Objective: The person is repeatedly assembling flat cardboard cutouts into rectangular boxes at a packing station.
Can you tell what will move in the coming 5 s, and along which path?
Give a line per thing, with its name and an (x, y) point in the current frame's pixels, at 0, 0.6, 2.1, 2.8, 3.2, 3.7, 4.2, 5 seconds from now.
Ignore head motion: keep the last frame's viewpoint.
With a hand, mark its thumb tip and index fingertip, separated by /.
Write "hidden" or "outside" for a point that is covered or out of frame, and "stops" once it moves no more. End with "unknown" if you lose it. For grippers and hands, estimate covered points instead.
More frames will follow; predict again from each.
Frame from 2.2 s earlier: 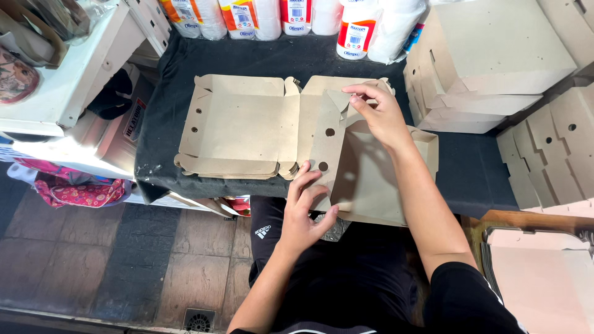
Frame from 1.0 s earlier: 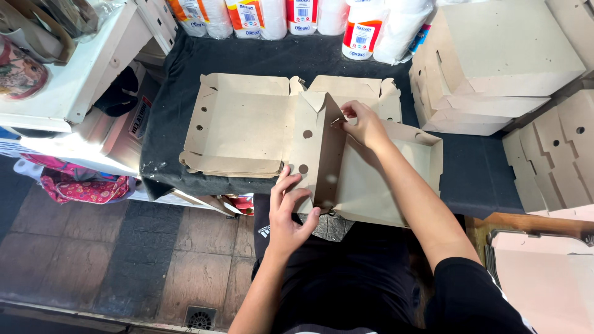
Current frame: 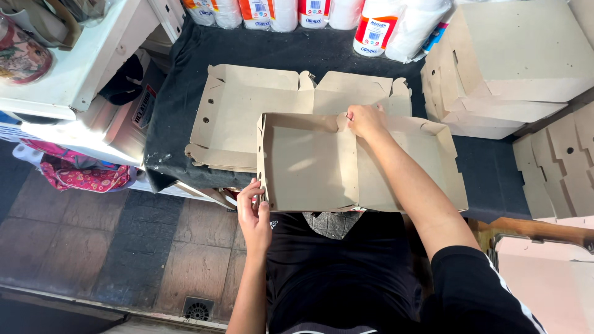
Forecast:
brown cardboard box: (355, 162) (355, 165) (357, 161) (359, 161) (360, 160) (362, 159) (375, 157) (388, 166)
left hand: (265, 201)/(264, 194) (260, 204)/(261, 196) (281, 189)/(281, 180) (303, 186)/(298, 175) (313, 190)/(294, 175) (316, 189)/(294, 172) (329, 190)/(311, 167) (351, 206)/(333, 176)
right hand: (349, 124)/(350, 121) (351, 123)/(353, 122) (353, 123)/(347, 125) (351, 124)/(347, 122) (350, 120)/(348, 114) (401, 123)/(400, 114) (458, 160)/(471, 149) (462, 187)/(463, 164)

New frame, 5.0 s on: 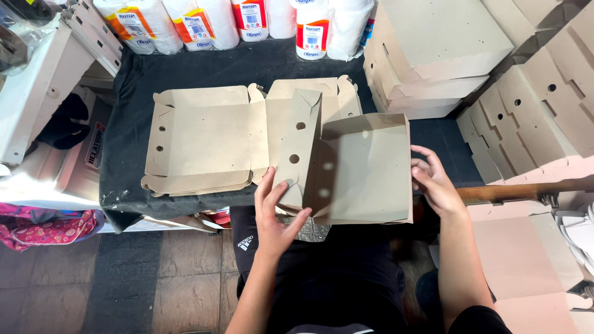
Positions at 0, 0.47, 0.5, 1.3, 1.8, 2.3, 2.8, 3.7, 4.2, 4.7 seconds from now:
brown cardboard box: (342, 162) (349, 159) (350, 159) (321, 166) (269, 173) (271, 179) (299, 185) (354, 128) (437, 47) (454, 25)
left hand: (311, 208)/(286, 182) (332, 208)/(335, 190) (334, 209)/(337, 191) (342, 232)/(314, 190) (238, 212)/(229, 200) (238, 219)/(223, 199) (251, 202)/(247, 189) (295, 180)/(296, 165) (333, 193)/(330, 177) (329, 196)/(329, 176)
right hand: (414, 169)/(412, 147) (381, 166)/(384, 139) (380, 165)/(383, 138) (343, 176)/(333, 157) (317, 208)/(314, 187) (325, 201)/(325, 184) (367, 193)/(363, 173) (373, 185)/(370, 172) (435, 97)/(427, 100) (441, 73)/(450, 72)

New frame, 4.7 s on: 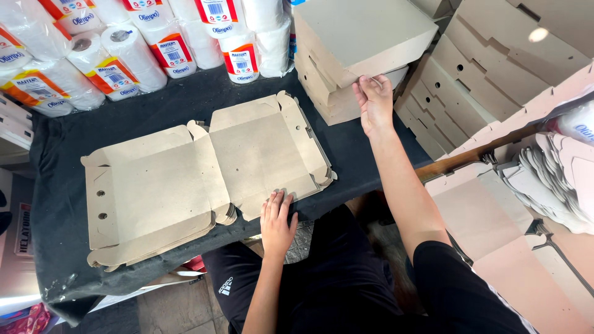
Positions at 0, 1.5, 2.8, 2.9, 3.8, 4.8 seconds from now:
left hand: (296, 214)/(291, 195) (302, 211)/(291, 196) (292, 198)/(282, 182) (292, 197)/(283, 181) (281, 173)/(277, 177) (288, 173)/(292, 170)
right hand: (364, 75)/(373, 73) (322, 152)/(322, 152) (328, 155)/(326, 151) (327, 157)/(325, 152) (320, 161)/(319, 149) (303, 169)/(311, 161)

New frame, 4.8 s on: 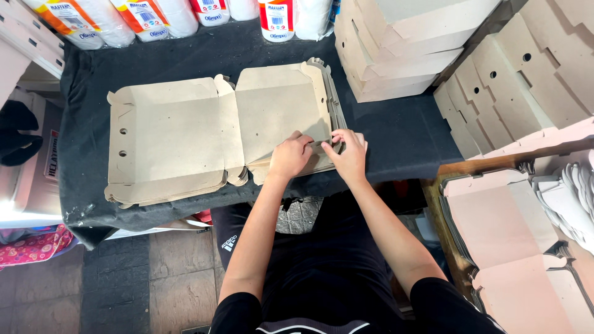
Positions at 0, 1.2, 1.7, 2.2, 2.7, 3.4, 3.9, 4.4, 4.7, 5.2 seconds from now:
brown cardboard box: (232, 128) (230, 123) (175, 110) (231, 156) (233, 165) stops
left hand: (307, 146)/(312, 143) (250, 145)/(255, 131) (155, 128)/(167, 110) (272, 197)/(283, 190) (290, 221)/(301, 217) stops
right hand: (322, 144)/(333, 137) (319, 101)/(314, 95) (311, 130)/(305, 123) (347, 98)/(327, 100) (328, 127)/(326, 111) (344, 114)/(338, 104) (325, 119)/(321, 115) (325, 124)/(324, 120) (331, 121)/(328, 120) (323, 126)/(324, 126)

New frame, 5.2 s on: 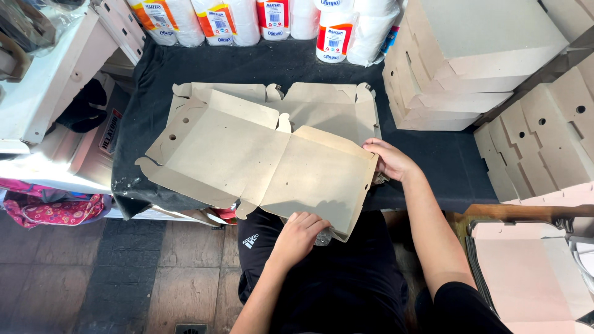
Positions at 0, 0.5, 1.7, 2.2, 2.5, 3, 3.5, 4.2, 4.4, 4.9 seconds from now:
brown cardboard box: (271, 167) (272, 169) (272, 168) (272, 166) (273, 162) (277, 162) (285, 156) (287, 155) stops
left hand: (319, 228)/(328, 225) (318, 228)/(329, 225) (319, 228)/(328, 226) (319, 227)/(329, 224) (323, 217)/(334, 214) (329, 217)/(339, 214) (342, 199)/(354, 194) (336, 204)/(340, 192) (305, 207)/(296, 186) (279, 199)/(281, 196)
right hand: (363, 147)/(364, 147) (358, 147)/(358, 148) (356, 153)/(354, 150) (368, 138)/(363, 139) (375, 138)/(369, 138) (379, 142)/(374, 140) (395, 162)/(380, 156) (338, 203)/(337, 192) (342, 195)/(343, 184) (328, 195)/(329, 188)

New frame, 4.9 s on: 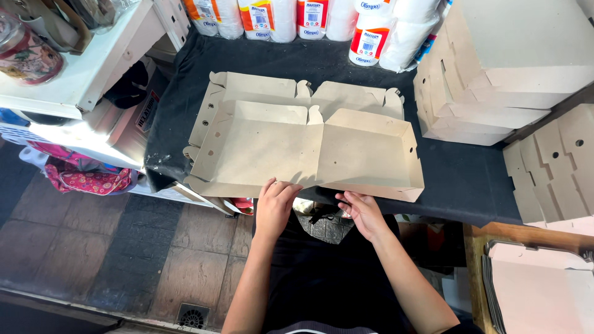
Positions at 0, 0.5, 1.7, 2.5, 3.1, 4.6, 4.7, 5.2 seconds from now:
brown cardboard box: (314, 152) (331, 160) (337, 161) (335, 158) (336, 156) (351, 149) (354, 147) (372, 145)
left hand: (298, 191)/(301, 188) (326, 206)/(328, 202) (321, 197)/(321, 198) (314, 199)/(326, 189) (320, 197)/(327, 196) (326, 188)/(300, 150) (335, 190)/(308, 151) (367, 201)/(361, 167)
right hand: (346, 195)/(348, 188) (333, 197)/(329, 194) (333, 195)/(339, 185) (325, 197)/(334, 182) (329, 195)/(335, 184) (358, 207)/(354, 217) (365, 201)/(361, 212) (360, 197)/(363, 177)

